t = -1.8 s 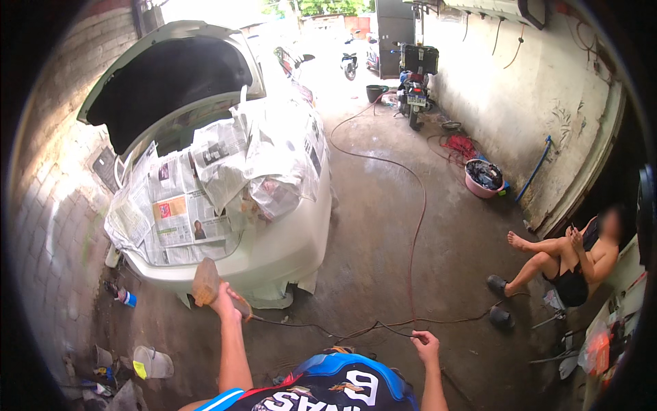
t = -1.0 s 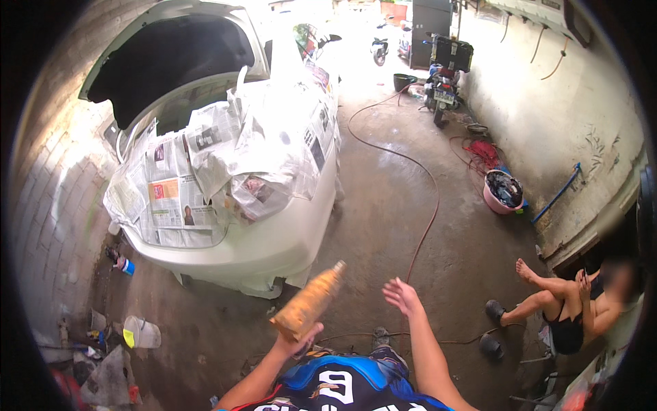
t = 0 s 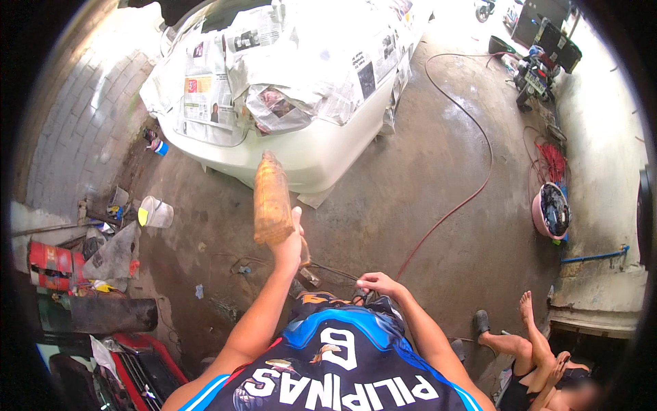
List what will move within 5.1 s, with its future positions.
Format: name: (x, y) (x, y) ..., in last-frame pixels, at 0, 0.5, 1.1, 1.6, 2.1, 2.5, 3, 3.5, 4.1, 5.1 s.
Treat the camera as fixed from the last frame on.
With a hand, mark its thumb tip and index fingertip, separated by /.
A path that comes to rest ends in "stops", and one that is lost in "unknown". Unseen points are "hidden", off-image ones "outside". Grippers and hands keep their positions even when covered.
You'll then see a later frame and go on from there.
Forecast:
orange heat gun: (274, 203) (389, 129) (260, 191) (286, 190) (328, 237) (257, 244) (311, 243) (229, 237) (213, 243) (215, 231)
black power cord: (341, 273) (395, 254) (385, 289) (387, 254) (383, 294) (377, 281) (329, 289) (341, 276) (319, 288) (363, 273)
left hand: (299, 211)/(295, 219) (399, 143)/(390, 138) (282, 200)/(278, 206) (302, 200)/(288, 196) (329, 248)/(320, 240) (268, 244)/(271, 248) (311, 256)/(311, 249) (241, 237)/(243, 241) (228, 250)/(231, 258) (234, 231)/(236, 240)
right hand: (358, 282)/(359, 289) (400, 295)/(401, 300) (413, 303)/(417, 305) (413, 296)/(417, 300) (409, 328)/(414, 331) (409, 327)/(416, 329) (388, 327)/(394, 326) (375, 328)/(382, 329) (352, 321)/(357, 322) (390, 296)/(392, 296)

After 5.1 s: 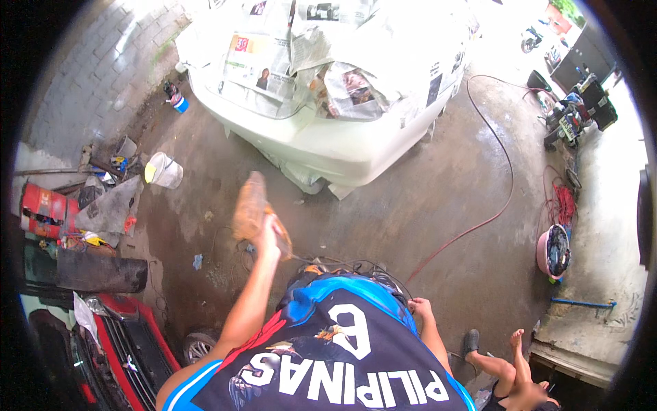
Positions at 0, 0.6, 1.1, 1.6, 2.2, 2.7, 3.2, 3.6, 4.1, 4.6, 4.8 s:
orange heat gun: (251, 211) (291, 183) (286, 184) (292, 202) (241, 188) (212, 204) (249, 213) (258, 235) (353, 226) (339, 234) (372, 222)
black power cord: (390, 277) (402, 251) (375, 267) (339, 264) (354, 272) (359, 268) (384, 298) (408, 265) (486, 236) (513, 219) (519, 209)
left hand: (274, 215)/(275, 225) (320, 195)/(317, 205) (299, 203)/(295, 203) (294, 221)/(291, 223) (252, 199)/(251, 205) (228, 203)/(227, 209) (259, 227)/(256, 232) (270, 243)/(268, 244) (351, 248)/(348, 244) (348, 255)/(345, 254) (375, 242)/(371, 242)
right hand: (407, 303)/(408, 303) (414, 289)/(416, 289) (390, 292)/(391, 293) (394, 308)/(395, 309) (388, 303)/(389, 301) (386, 301)/(388, 300) (420, 314)/(425, 315) (443, 267)/(435, 268) (518, 215)/(500, 216) (553, 189)/(536, 187) (564, 176)/(549, 175)

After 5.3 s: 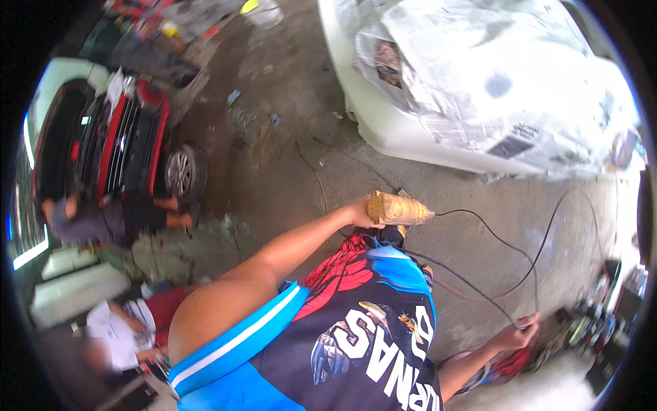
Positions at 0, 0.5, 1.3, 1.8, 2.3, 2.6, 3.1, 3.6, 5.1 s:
orange heat gun: (396, 210) (356, 218) (449, 241) (506, 245) (284, 214) (325, 233) (267, 158) (195, 75) (252, 33)
black power cord: (483, 293) (502, 269) (519, 247) (511, 239) (442, 238) (438, 221) (380, 208) (340, 199) (280, 196)
left hand: (384, 227)/(390, 212) (376, 227)/(375, 233) (461, 258)/(455, 253) (496, 264)/(498, 248) (303, 225)/(302, 231) (323, 250)/(320, 240) (263, 179)/(262, 176) (206, 82)/(207, 85) (257, 45)/(258, 49)
right hand: (534, 315)/(526, 318) (518, 274)/(518, 281) (522, 264)/(522, 267) (514, 251)/(514, 251) (459, 243)/(459, 242) (395, 175)/(379, 176) (263, 206)/(258, 213) (361, 221)/(366, 225) (221, 267)/(216, 275)

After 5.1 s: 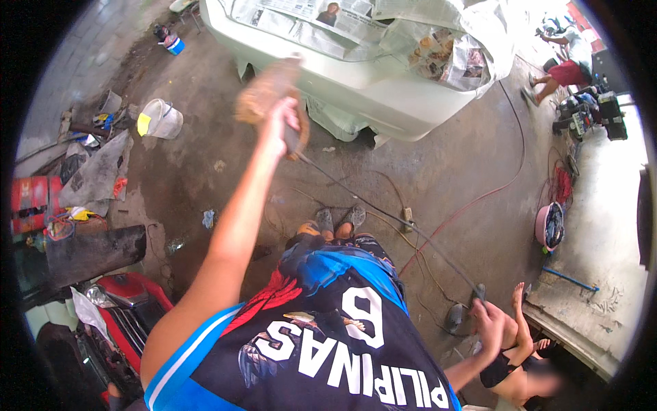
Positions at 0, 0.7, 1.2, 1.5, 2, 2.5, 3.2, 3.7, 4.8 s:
orange heat gun: (270, 95) (396, 197) (233, 141) (320, 147) (194, 63) (234, 80) (197, 97) (325, 155) (298, 123)
black power cord: (416, 230) (406, 240) (367, 229) (394, 252) (299, 219) (293, 214) (284, 242) (312, 266) (325, 244)
left hand: (292, 104)/(294, 110) (394, 210)/(388, 198) (254, 142)/(254, 145) (320, 165)/(316, 165) (202, 73)/(198, 79) (230, 97)/(233, 99) (210, 106)/(206, 106) (320, 172)/(316, 164) (297, 142)/(291, 143)
right hand: (477, 304)/(474, 316) (426, 295)/(428, 304) (414, 287)/(414, 294) (404, 273)/(400, 283) (311, 249)/(311, 259) (278, 244)/(277, 252) (282, 264)/(281, 270) (299, 293)/(296, 298) (320, 294)/(310, 297)

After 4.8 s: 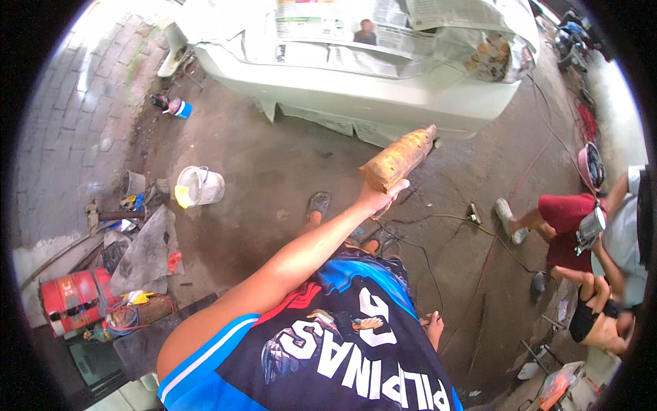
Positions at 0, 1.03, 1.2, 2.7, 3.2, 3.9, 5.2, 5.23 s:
orange heat gun: (397, 160) (272, 151) (222, 139) (222, 143) (172, 109) (132, 100) (158, 96) (162, 99)
black power cord: (426, 262) (342, 241) (310, 229) (243, 250) (262, 236) (254, 239) (202, 252) (204, 252)
left hand: (404, 181)/(396, 182) (274, 165)/(276, 172) (235, 147)/(232, 150) (224, 162)/(222, 163) (179, 120)/(177, 124) (142, 96)/(141, 100) (167, 103)/(167, 110) (170, 105)/(171, 113)
right hand: (436, 310)/(426, 316) (346, 272)/(347, 283) (326, 273)/(327, 283) (243, 310)/(242, 321) (273, 297)/(275, 304) (288, 312)/(302, 316) (206, 280)/(220, 276) (207, 276)/(220, 272)

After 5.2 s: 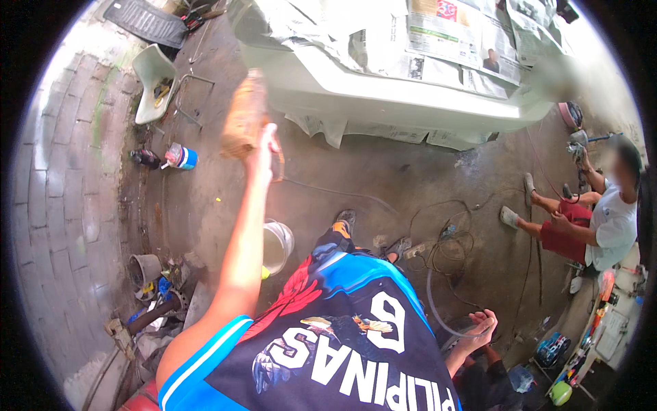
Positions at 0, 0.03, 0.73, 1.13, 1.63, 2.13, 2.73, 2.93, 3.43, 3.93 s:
orange heat gun: (246, 116) (258, 120) (267, 155) (326, 151) (303, 151) (233, 150) (198, 123) (261, 125) (223, 157) (180, 222)
black power cord: (433, 308) (438, 306) (429, 298) (437, 313) (428, 280) (421, 281) (416, 273) (421, 261) (415, 284) (398, 279)
left hand: (277, 126)/(277, 140) (287, 130)/(287, 143) (288, 156)/(285, 161) (333, 169)/(326, 166) (316, 168)/(309, 170) (253, 149)/(253, 155) (224, 120)/(223, 127) (284, 134)/(281, 137) (240, 155)/(238, 163) (187, 228)/(192, 226)
right hand: (494, 318)/(487, 309) (492, 314)/(485, 306) (473, 312)/(468, 309) (474, 306)/(469, 300) (463, 292)/(458, 289) (462, 293)/(457, 291) (454, 286)/(449, 284) (451, 285)/(445, 285) (444, 292)/(441, 291) (446, 285)/(442, 285)

